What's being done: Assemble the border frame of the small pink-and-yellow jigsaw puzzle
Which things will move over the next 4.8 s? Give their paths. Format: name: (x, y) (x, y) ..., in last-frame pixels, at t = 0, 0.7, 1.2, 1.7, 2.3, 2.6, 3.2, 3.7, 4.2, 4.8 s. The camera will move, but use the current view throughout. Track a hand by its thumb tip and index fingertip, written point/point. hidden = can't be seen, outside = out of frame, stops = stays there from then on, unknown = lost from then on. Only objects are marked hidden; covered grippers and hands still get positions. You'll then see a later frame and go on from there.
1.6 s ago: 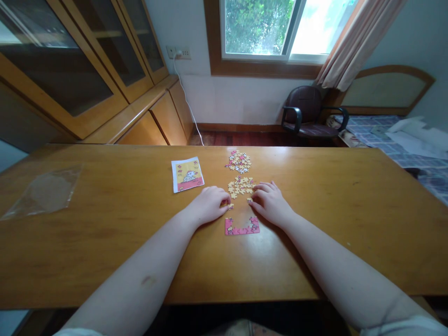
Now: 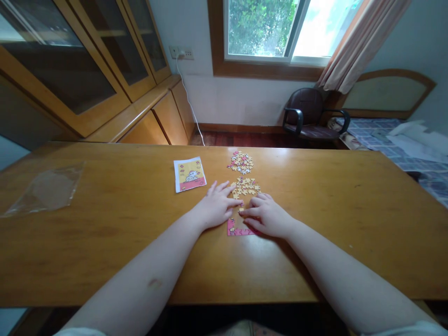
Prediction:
small yellow jigsaw piece: (242, 210) (242, 211) (238, 210) (238, 212) (230, 201) (230, 199) hidden hidden hidden hidden
small yellow jigsaw piece: (243, 203) (233, 202) (240, 201) (244, 199) (249, 197) stops
left hand: (233, 210)/(244, 204) (225, 201)/(229, 206) (232, 205)/(240, 205) (235, 211)/(240, 211) (231, 202)/(228, 201) (229, 199)/(227, 200) (241, 215)/(246, 200) (242, 217)/(247, 201) unknown
right hand: (245, 221)/(240, 216) (250, 215)/(246, 214) (247, 221)/(239, 214) (248, 215)/(241, 203) (256, 203)/(252, 198) (257, 201)/(251, 198) (257, 202)/(252, 201) stops

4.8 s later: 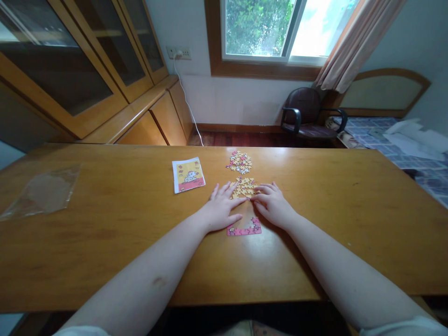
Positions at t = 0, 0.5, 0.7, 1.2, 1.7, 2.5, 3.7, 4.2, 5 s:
yellow patterned jigsaw piece: hidden hidden (258, 194) (258, 194) (257, 195) (257, 196) (258, 200) (252, 200) (250, 200)
left hand: (241, 217)/(247, 199) (232, 198)/(236, 192) (229, 197)/(236, 195) (229, 198)/(235, 199) (228, 197)/(233, 197) (232, 201)/(239, 198) (237, 208)/(243, 201) (240, 212)/(247, 202) (239, 211)/(247, 202)
right hand: (255, 202)/(250, 202) (263, 194)/(258, 192) (267, 192)/(262, 187) (264, 195)/(259, 195) (258, 196)/(259, 195) (259, 196)/(261, 195) (262, 200)/(262, 201) (257, 201)/(256, 201) (252, 200)/(254, 202)

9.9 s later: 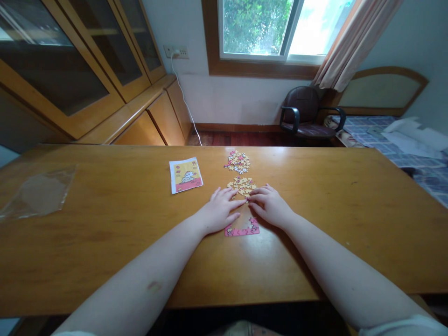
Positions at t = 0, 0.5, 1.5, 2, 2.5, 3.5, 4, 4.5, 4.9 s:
yellow jigsaw edge piece: hidden hidden (253, 190) (256, 192) (260, 196) (258, 200) (258, 200) (252, 206) (249, 205)
right hand: (250, 203)/(247, 202) (250, 204)/(245, 203) (257, 193)/(253, 186) (258, 192)/(255, 189) (260, 195)/(261, 195) (261, 200)/(259, 200) (261, 200)/(260, 202) (256, 207)/(255, 207) (252, 207)/(252, 206)

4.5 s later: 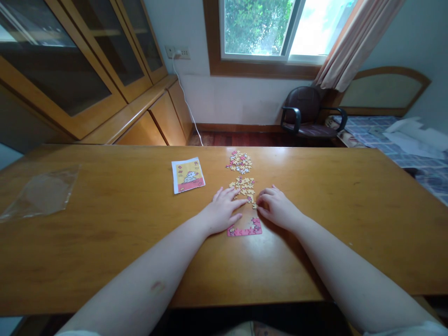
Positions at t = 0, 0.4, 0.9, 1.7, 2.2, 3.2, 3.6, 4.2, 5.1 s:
left hand: (241, 216)/(247, 201) (242, 216)/(249, 204) (242, 215)/(248, 204) (241, 215)/(248, 204) (242, 215)/(249, 207) stops

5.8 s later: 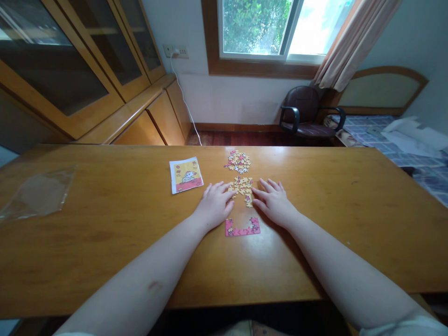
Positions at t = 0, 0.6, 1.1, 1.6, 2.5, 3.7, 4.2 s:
left hand: (231, 201)/(236, 193) (223, 196)/(232, 193) (224, 194)/(229, 193) (232, 201)/(236, 196) (243, 208)/(245, 193) (246, 211)/(247, 198) (239, 201)/(238, 185)
right hand: (253, 200)/(251, 189) (251, 204)/(248, 191) (258, 195)/(259, 190) (255, 196)/(257, 187) (248, 199)/(250, 180) (244, 207)/(243, 185) (242, 211)/(240, 189)

